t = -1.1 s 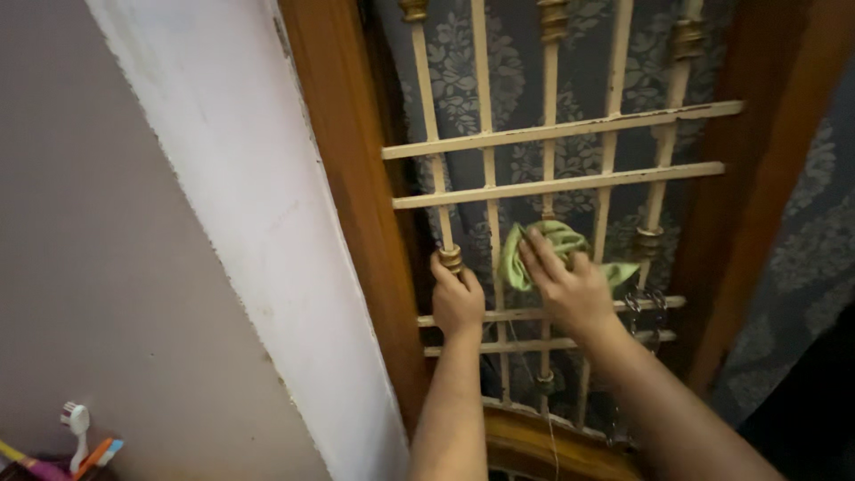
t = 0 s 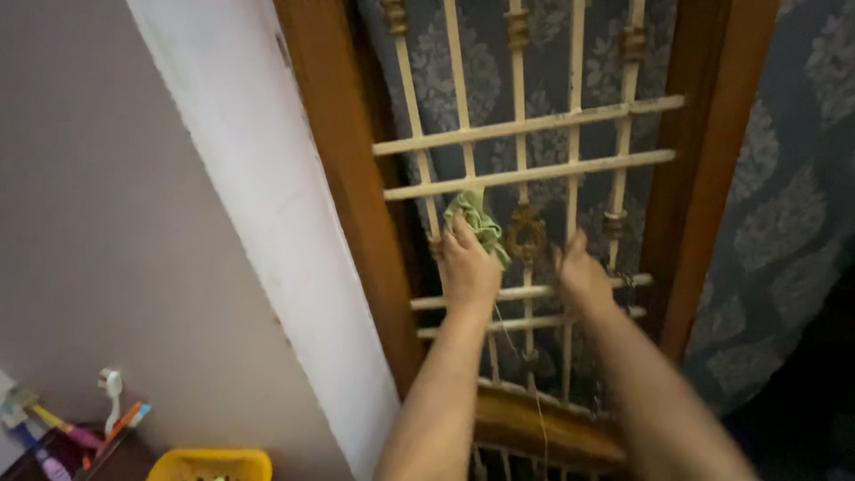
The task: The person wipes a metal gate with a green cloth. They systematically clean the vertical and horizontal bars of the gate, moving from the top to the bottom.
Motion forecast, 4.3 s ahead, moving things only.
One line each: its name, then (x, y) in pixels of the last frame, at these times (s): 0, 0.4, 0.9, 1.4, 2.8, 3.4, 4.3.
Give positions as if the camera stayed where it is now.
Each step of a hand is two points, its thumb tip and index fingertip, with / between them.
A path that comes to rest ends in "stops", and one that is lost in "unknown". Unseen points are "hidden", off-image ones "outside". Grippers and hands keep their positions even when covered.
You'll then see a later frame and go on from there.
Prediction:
green cloth: (474, 222) (480, 247) (477, 220) (479, 224) (437, 251) (453, 280) (467, 273)
left hand: (492, 244)/(454, 214) (497, 251)/(459, 239) (495, 227)/(457, 211) (497, 228)/(455, 208) (435, 219)/(441, 218) (463, 299)/(424, 281) (463, 271)/(443, 268)
right hand: (563, 247)/(583, 237) (558, 253)/(578, 239) (558, 254)/(577, 245) (557, 257)/(577, 246) (559, 262)/(577, 253) (559, 263)/(576, 251) (557, 259)/(577, 241)

